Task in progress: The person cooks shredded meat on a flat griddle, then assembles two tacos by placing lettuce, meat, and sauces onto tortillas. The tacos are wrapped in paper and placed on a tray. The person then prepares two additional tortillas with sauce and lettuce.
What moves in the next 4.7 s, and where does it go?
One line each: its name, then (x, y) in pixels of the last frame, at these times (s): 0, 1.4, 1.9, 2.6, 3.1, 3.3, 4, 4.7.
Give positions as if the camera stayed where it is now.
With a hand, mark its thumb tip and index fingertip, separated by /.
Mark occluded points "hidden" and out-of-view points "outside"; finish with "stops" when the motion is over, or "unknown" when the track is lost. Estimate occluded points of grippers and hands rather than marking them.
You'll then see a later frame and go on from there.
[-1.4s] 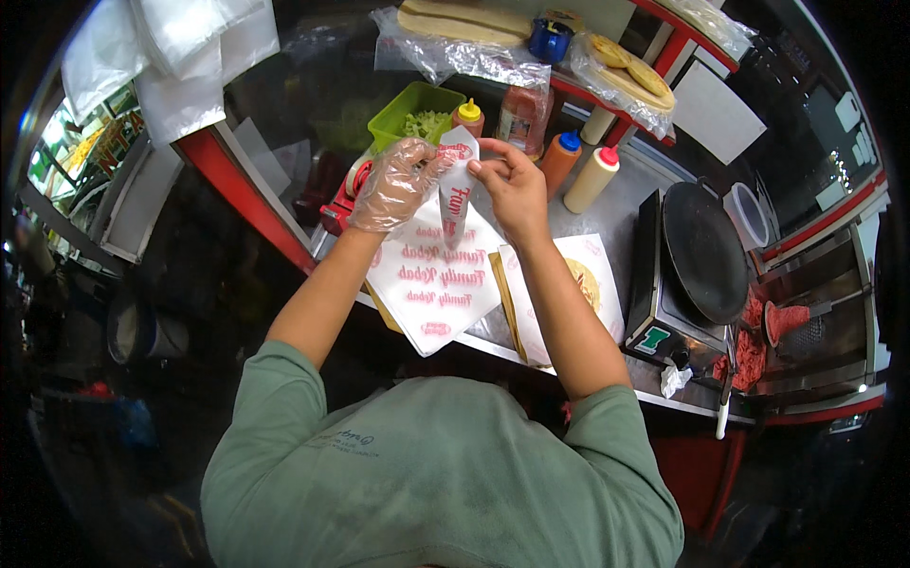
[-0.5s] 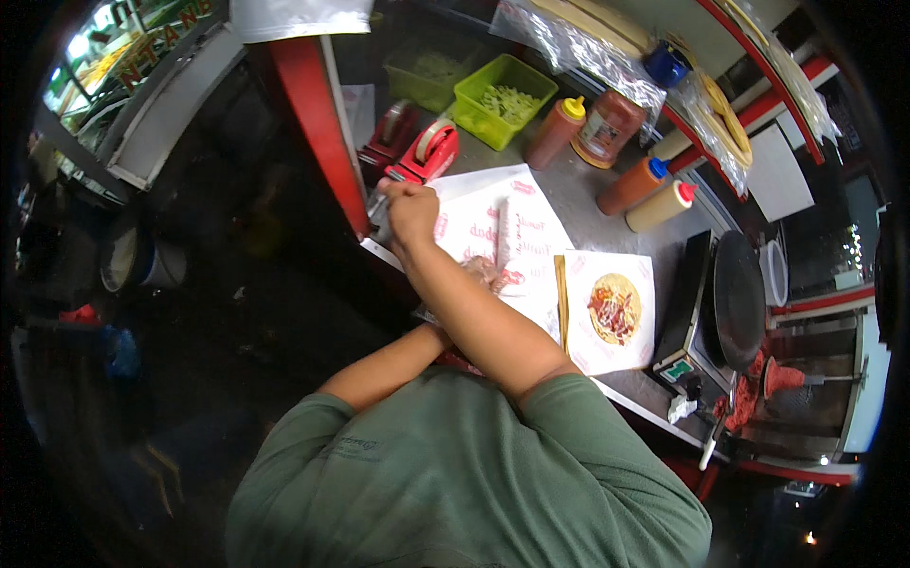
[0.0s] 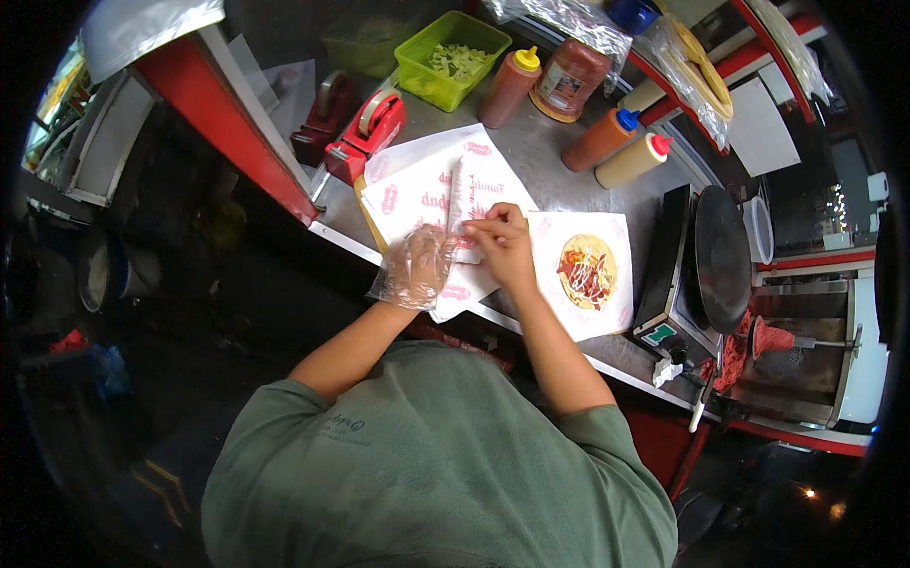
printed wrapping paper sheet: (582, 275) (575, 269) (573, 273) (544, 263) (543, 261) (541, 260) (557, 282) (555, 263)
left hand: (453, 241)/(441, 245) (485, 140)/(476, 137) (550, 251)/(541, 250) (553, 266)/(561, 255) (550, 273)/(559, 262) (547, 275)/(554, 267) (569, 270)/(579, 257) (569, 285)/(583, 272)
right hand: (472, 228)/(474, 217) (571, 343)/(563, 335) (564, 352)/(569, 334) (609, 221)/(627, 216) (590, 220)/(599, 207) (592, 217)/(599, 203) (598, 253)/(596, 245) (606, 233)/(631, 219)

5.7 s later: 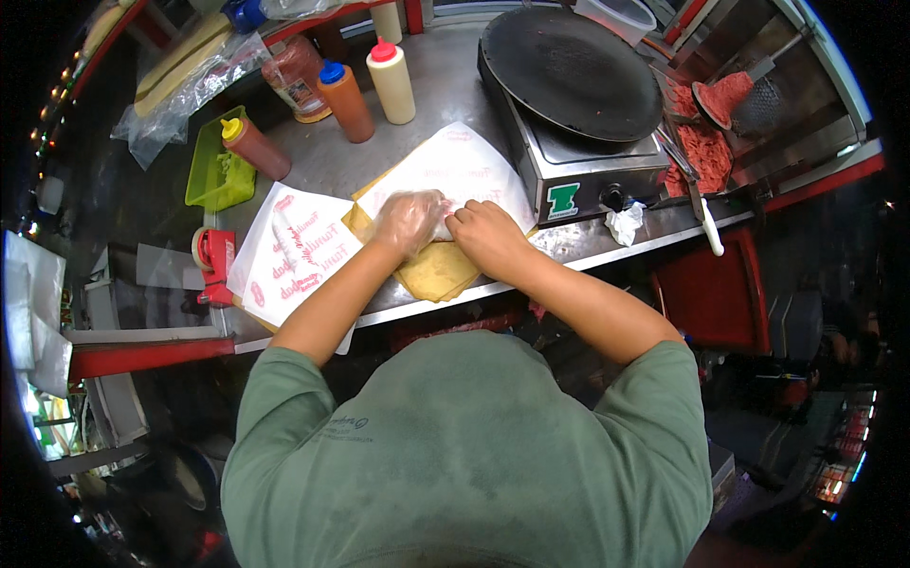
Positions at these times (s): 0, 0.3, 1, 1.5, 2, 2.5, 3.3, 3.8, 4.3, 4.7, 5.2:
filled tortilla kebab: (449, 220) (448, 218) (419, 250) (416, 240) (413, 203) (415, 192) (463, 195) (447, 207) (423, 208) (415, 162) (429, 198)
printed wrapping paper sheet: (455, 185) (451, 186) (425, 215) (413, 211) (414, 202) hidden hidden hidden hidden hidden hidden
left hand: (443, 211)/(436, 210) (434, 230)/(432, 215) (401, 275)/(390, 257) (405, 248)/(399, 237) (392, 207)/(379, 198) (413, 209)/(404, 201) (438, 264)/(436, 248) (434, 243)/(418, 223) (433, 239)/(408, 202) (420, 165)/(407, 149) (434, 240)/(432, 234)
right hand: (460, 240)/(455, 225) (465, 226)/(457, 216) (443, 257)/(430, 238) (440, 247)/(434, 230) (421, 185)/(421, 176) (420, 198)/(413, 187) (235, 303)/(237, 304) (442, 214)/(463, 228) (411, 238)/(406, 207) (416, 156)/(424, 148) (407, 211)/(407, 196)

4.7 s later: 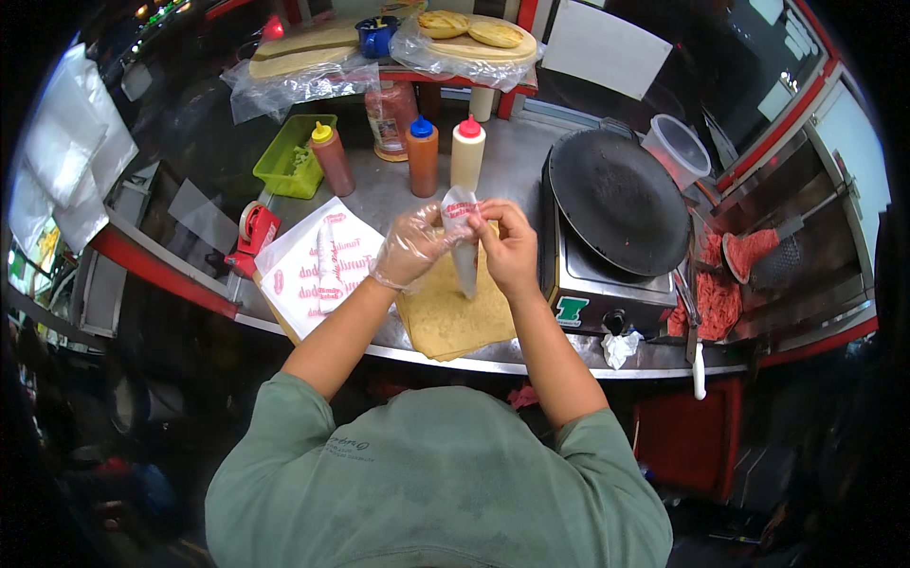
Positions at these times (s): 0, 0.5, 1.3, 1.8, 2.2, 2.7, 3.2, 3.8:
paper-wrapped kebab roll: (328, 267) (328, 267) (328, 267) (328, 267) (328, 267) (419, 256) (462, 252) (462, 252)
filled tortilla kebab: (462, 234) (457, 268) (457, 274) (456, 272) (486, 242) stops
stack of printed wrapping papers: (320, 270) (320, 270) (320, 270) (320, 270) (330, 282) (331, 283) (329, 288) (269, 206)
left hand: (465, 238)/(460, 220) (450, 306)/(451, 300) (445, 305)/(445, 302) (442, 295)/(430, 299) (312, 281)/(306, 273) (290, 307)/(275, 290) (288, 311)/(272, 294) (247, 261)/(232, 250)
right hand: (466, 230)/(474, 226) (439, 272)/(443, 259) (291, 289)/(290, 285) (454, 268)/(464, 242) (431, 233)/(441, 210) (418, 273)/(425, 231) (351, 246)/(372, 223) (325, 215)/(331, 164)

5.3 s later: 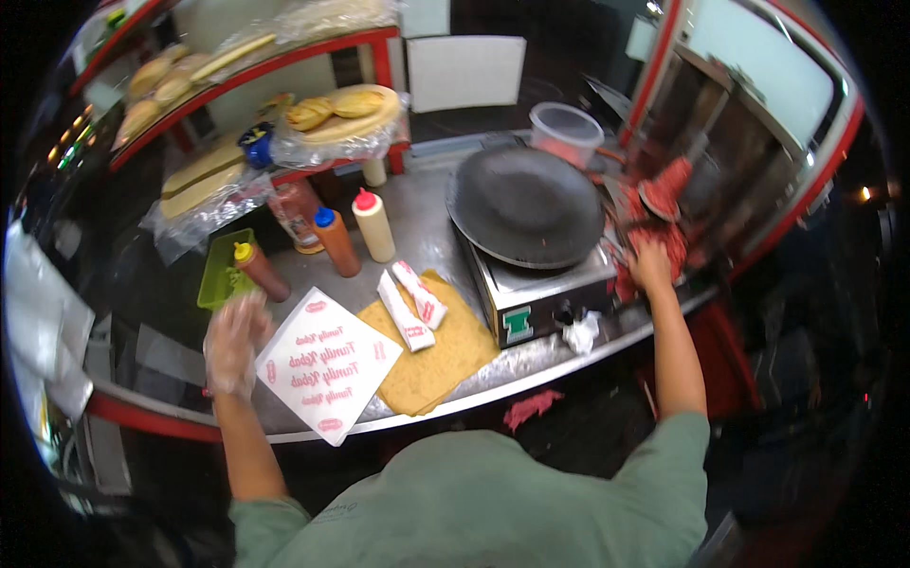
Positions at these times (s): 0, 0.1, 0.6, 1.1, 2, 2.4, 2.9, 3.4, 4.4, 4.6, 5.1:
toasted bun half: (309, 114) (309, 114) (291, 119) (313, 99) (290, 348) (310, 317) (307, 331) stops
toasted bun half: (357, 104) (357, 104) (357, 104) (357, 104) (321, 100) (325, 233) (314, 377) stops
metal tongs: (624, 234) (626, 233) (634, 215) (455, 102) (334, 102) (305, 266) (410, 376) (626, 258) hidden hidden hidden
yellow-capped red sauce bottle: (262, 271) (262, 271) (262, 271) (262, 271) (262, 271) (262, 271) (262, 271) (262, 271) (351, 283) (347, 302) (345, 327)
left hand: (244, 303)/(258, 310) (280, 214)/(284, 214) (301, 103)/(274, 94) (325, 105)/(296, 87) (289, 336)/(292, 331) (307, 306)/(303, 302) (307, 334)/(294, 330) (236, 328)/(232, 330) (309, 469)/(313, 451) (299, 465)/(301, 450) (318, 419)/(342, 418)
right hand: (624, 248)/(631, 236) (627, 261)/(632, 252) (634, 252)/(638, 240) (483, 116)/(470, 127) (368, 91)/(371, 104) (425, 258)/(435, 280) (456, 391)/(455, 378) (642, 271)/(651, 253) (318, 302)/(330, 277) (314, 317)/(325, 292) (312, 355)/(320, 330)

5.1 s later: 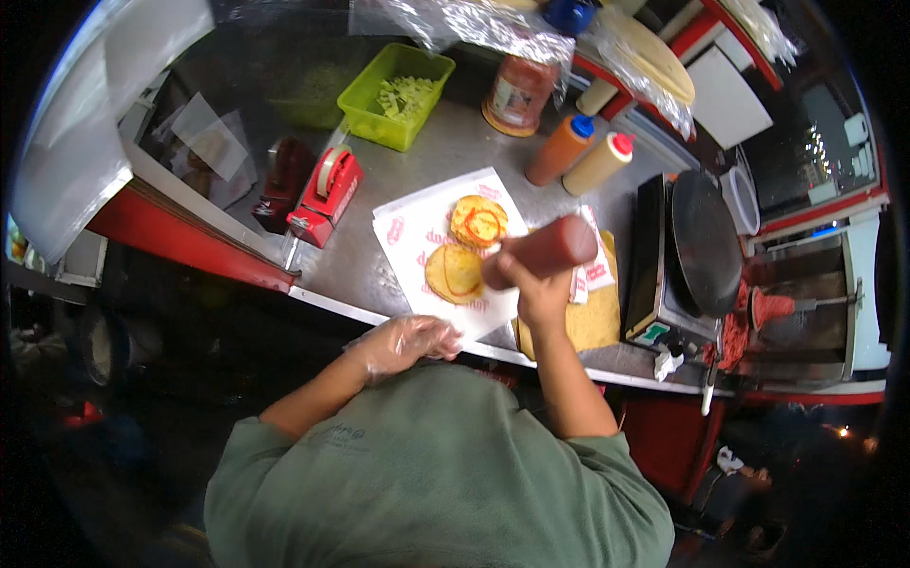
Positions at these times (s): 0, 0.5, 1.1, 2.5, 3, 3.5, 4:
yellow-capped red sauce bottle: (540, 251) (489, 138) (489, 120) stops
blue-capped orange sauce bottle: (559, 151) (559, 151) (571, 266) (510, 246) (497, 246) (555, 147) (555, 147)
red-capped mayonnaise bottle: (597, 163) (597, 163) (597, 163) (597, 163) (597, 163) (608, 176) (639, 231)
left hand: (446, 326)/(460, 330) (516, 145)/(492, 97) (501, 359)/(549, 342) (461, 375)/(469, 357) (515, 231)/(510, 204) (597, 226)/(609, 154) (435, 394)/(446, 367)
right hand: (497, 261)/(513, 237) (528, 199)/(566, 176) (595, 252)/(596, 213) (503, 232)/(523, 212) (576, 310)/(565, 241) (597, 196)/(614, 163) (614, 237)/(631, 214)

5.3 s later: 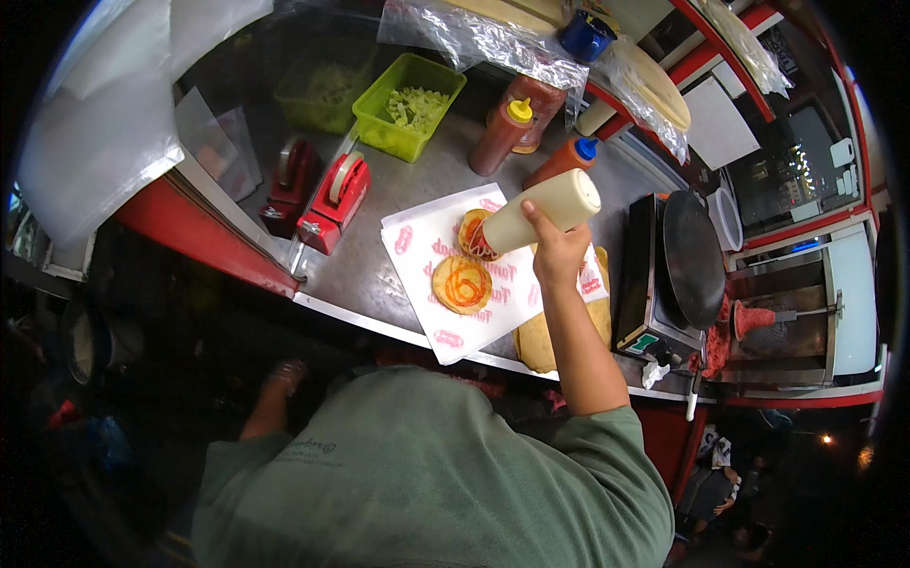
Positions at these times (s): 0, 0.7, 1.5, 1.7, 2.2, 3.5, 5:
red-capped mayonnaise bottle: (540, 213) (555, 248) (537, 247) (530, 243) (527, 249) (477, 270) (600, 176)
left hand: (295, 380)/(297, 372) (309, 374)/(310, 373) (311, 369)/(312, 370) (312, 382)/(313, 378) (332, 373)/(329, 369) (484, 253)/(496, 233) (394, 65)/(384, 65)
right hand: (540, 199)/(551, 188) (548, 238)/(562, 218) (531, 234)/(538, 229) (520, 231)/(532, 222) (509, 247)/(519, 231) (464, 380)/(491, 277) (617, 349)/(617, 347)

